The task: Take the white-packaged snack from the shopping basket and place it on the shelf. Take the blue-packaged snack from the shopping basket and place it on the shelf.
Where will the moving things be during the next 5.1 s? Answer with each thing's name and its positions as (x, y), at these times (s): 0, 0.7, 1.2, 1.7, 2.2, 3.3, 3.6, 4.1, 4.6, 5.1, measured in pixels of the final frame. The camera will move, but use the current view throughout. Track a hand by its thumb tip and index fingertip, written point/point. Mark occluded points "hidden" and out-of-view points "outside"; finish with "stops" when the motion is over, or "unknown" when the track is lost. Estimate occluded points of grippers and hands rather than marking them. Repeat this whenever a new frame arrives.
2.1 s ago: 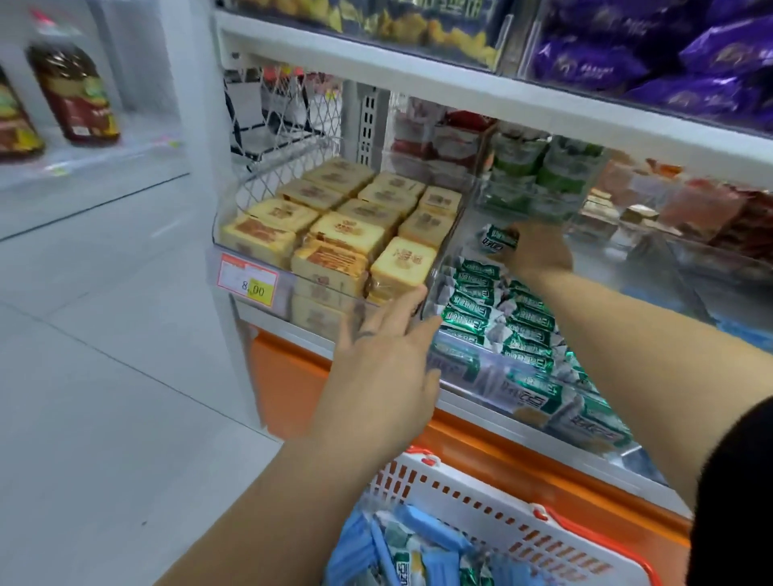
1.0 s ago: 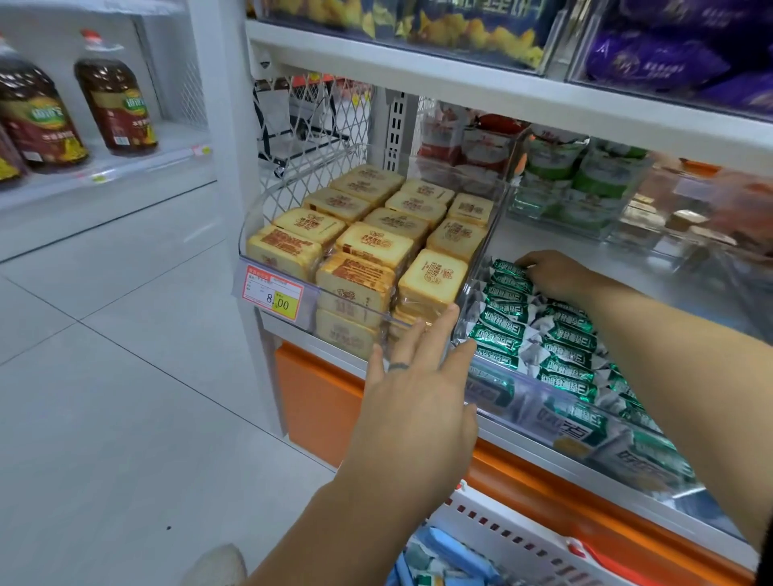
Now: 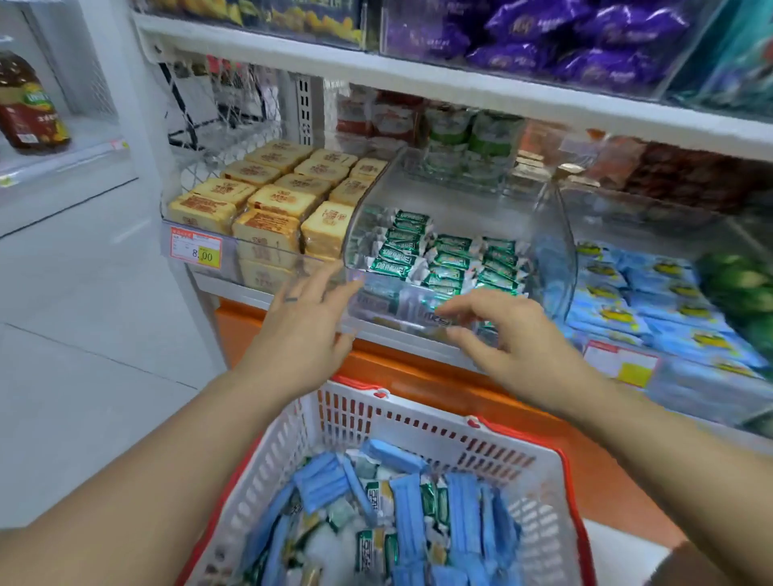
blue Minion snack packet: (395, 455) (395, 455) (402, 474) (401, 482) (420, 473) (706, 351) (723, 346) (706, 364) (720, 362) (720, 362)
left hand: (354, 332)/(364, 276) (379, 519)/(393, 494) (387, 511)/(397, 492) (377, 518)/(392, 490) (400, 521)/(418, 490) (679, 367)/(698, 329) (683, 357)/(689, 335) (693, 370)/(701, 374) (664, 347)/(699, 347) (415, 541)/(425, 531)
right hand: (449, 333)/(436, 316) (493, 482)/(477, 448) (500, 478)/(482, 448) (501, 490)/(483, 458) (508, 486)/(490, 452) (759, 381)/(740, 333) outside outside/(717, 374) (734, 373)/(702, 352) (503, 543)/(491, 523)

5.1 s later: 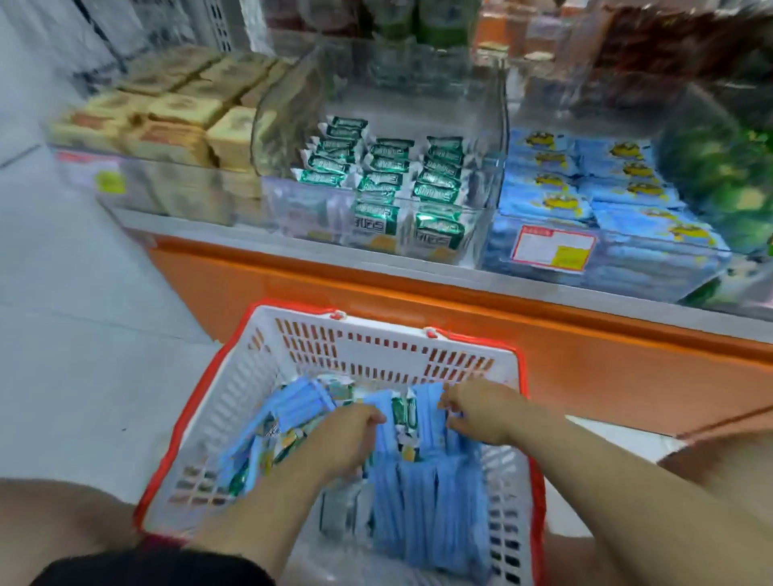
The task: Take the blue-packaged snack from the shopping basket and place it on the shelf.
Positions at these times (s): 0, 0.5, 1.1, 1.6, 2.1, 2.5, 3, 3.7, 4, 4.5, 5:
blue Minion snack packet: (435, 411) (437, 419) (437, 398) (466, 258) (596, 167) (550, 207) (539, 218) (551, 225) (537, 215) stops
left hand: (372, 431)/(383, 423) (397, 514)/(416, 476) (409, 459)/(415, 439) (465, 295)/(479, 279) (572, 220)/(563, 216) (513, 208)/(528, 173) (525, 210)/(514, 198) (544, 232)/(545, 213) (566, 225)/(583, 205) (374, 446)/(389, 429) (394, 500)/(409, 459)
right hand: (448, 421)/(441, 408) (455, 452)/(446, 441) (461, 402)/(460, 409) (488, 309)/(470, 296) (566, 223)/(546, 241) (627, 251)/(598, 237) (619, 255)/(604, 252) (620, 258)/(600, 247) (597, 245)/(572, 219) (451, 429)/(443, 413) (436, 462)/(414, 434)

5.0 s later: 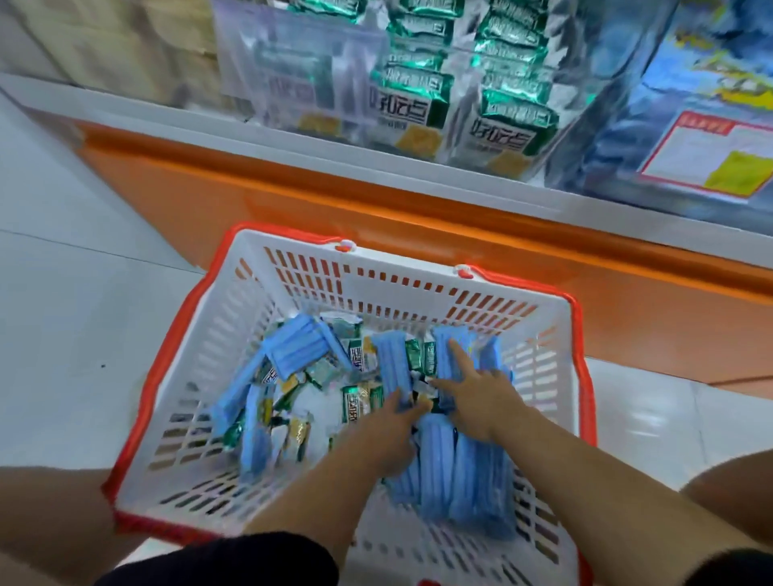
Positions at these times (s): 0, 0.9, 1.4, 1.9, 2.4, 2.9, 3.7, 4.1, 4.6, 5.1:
blue Minion snack packet: (449, 356) (447, 348) (460, 289) (727, 204) outside outside outside outside stops
left hand: (408, 445)/(424, 402) (418, 408)/(419, 379) (439, 299)/(446, 252) (723, 255)/(735, 147) outside outside outside outside (513, 311)/(529, 293) (398, 462)/(425, 434)
right hand: (455, 408)/(430, 375) (461, 376)/(452, 390) (518, 300)/(518, 306) outside outside outside outside outside (614, 259)/(597, 249) (496, 426)/(483, 411)

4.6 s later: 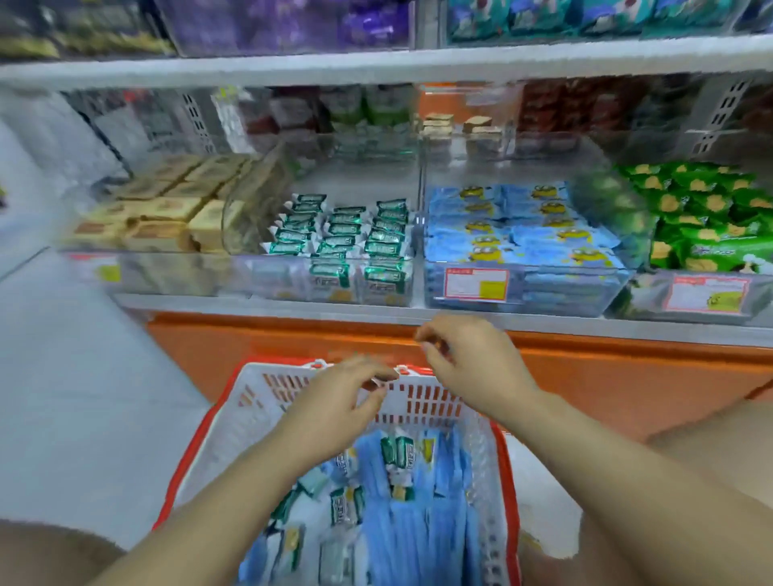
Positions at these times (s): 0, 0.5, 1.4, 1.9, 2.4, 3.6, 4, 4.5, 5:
blue Minion snack packet: hidden (439, 515) (382, 420) (387, 314) (439, 193) (431, 244) (456, 244) stops
left hand: (385, 390)/(398, 378) (370, 564)/(396, 534) (358, 445)/(372, 440) (352, 309)/(354, 290) (422, 181)/(419, 185) (410, 228)/(406, 197) (408, 236)/(405, 199) (348, 435)/(357, 415) (387, 584)/(396, 564)
right hand: (424, 348)/(418, 344) (449, 509)/(442, 500) (379, 420)/(400, 422) (381, 301)/(388, 308) (445, 220)/(440, 179) (428, 259)/(420, 246) (432, 238)/(423, 227) (400, 429)/(396, 425) (414, 553)/(413, 521)

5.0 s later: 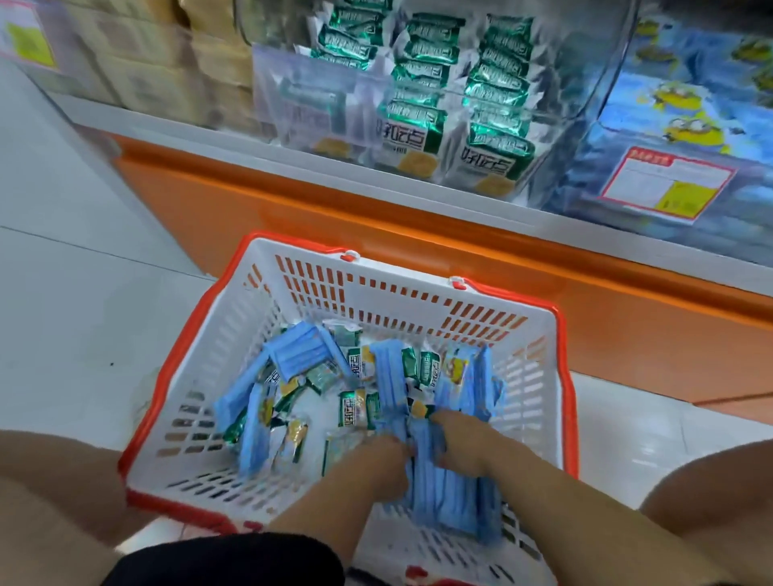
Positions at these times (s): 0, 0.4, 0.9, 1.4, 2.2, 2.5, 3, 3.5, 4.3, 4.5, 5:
blue Minion snack packet: (423, 465) (420, 457) (495, 271) (756, 70) outside outside outside outside outside stops
left hand: (401, 482)/(409, 462) (413, 461)/(419, 451) (477, 305)/(483, 229) (668, 187)/(661, 112) (738, 52)/(733, 35) (747, 82)/(749, 78) (741, 123)/(769, 97) (740, 122)/(748, 118) (447, 333)/(468, 326) (414, 405)/(426, 388) (383, 452)/(399, 426)
right hand: (434, 461)/(434, 429) (422, 452)/(447, 433) (487, 222)/(481, 240) (614, 200)/(647, 114) outside outside outside outside (510, 319)/(495, 306) (473, 377)/(466, 368) (454, 377)/(453, 367)

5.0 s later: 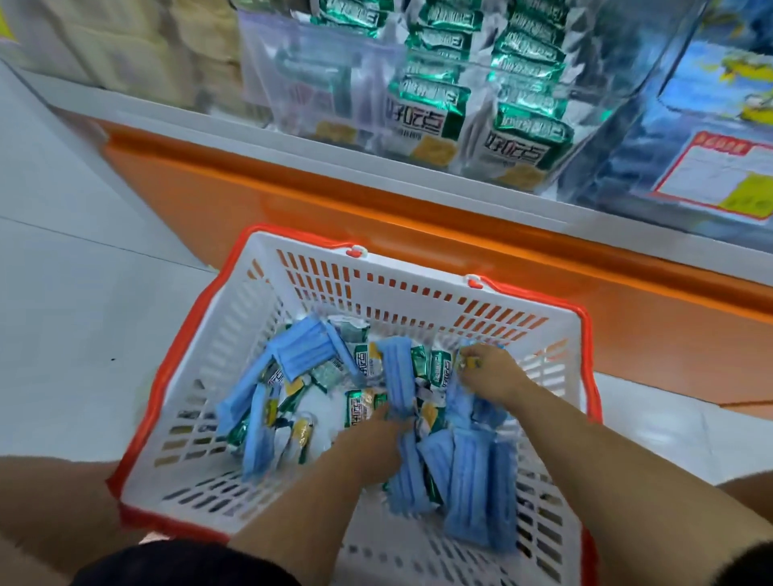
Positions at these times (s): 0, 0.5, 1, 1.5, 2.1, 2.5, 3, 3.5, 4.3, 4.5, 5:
blue Minion snack packet: (461, 384) (454, 370) (459, 292) outside outside (681, 36) (717, 39) (694, 49) (727, 11) stops
left hand: (390, 452)/(407, 424) (407, 400)/(412, 379) (440, 315)/(421, 274) outside (636, 62)/(681, 73) (626, 65)/(676, 75) (697, 62)/(693, 37) (701, 74)/(695, 38) outside (576, 226)/(600, 193) (399, 484)/(401, 465)
right hand: (465, 375)/(464, 364) (465, 345)/(451, 340) (490, 286)/(487, 214) outside (690, 8)/outside (672, 64)/(659, 49) (765, 69)/(752, 41) (759, 79)/(752, 43) outside (735, 212)/(719, 193) (498, 456)/(462, 442)

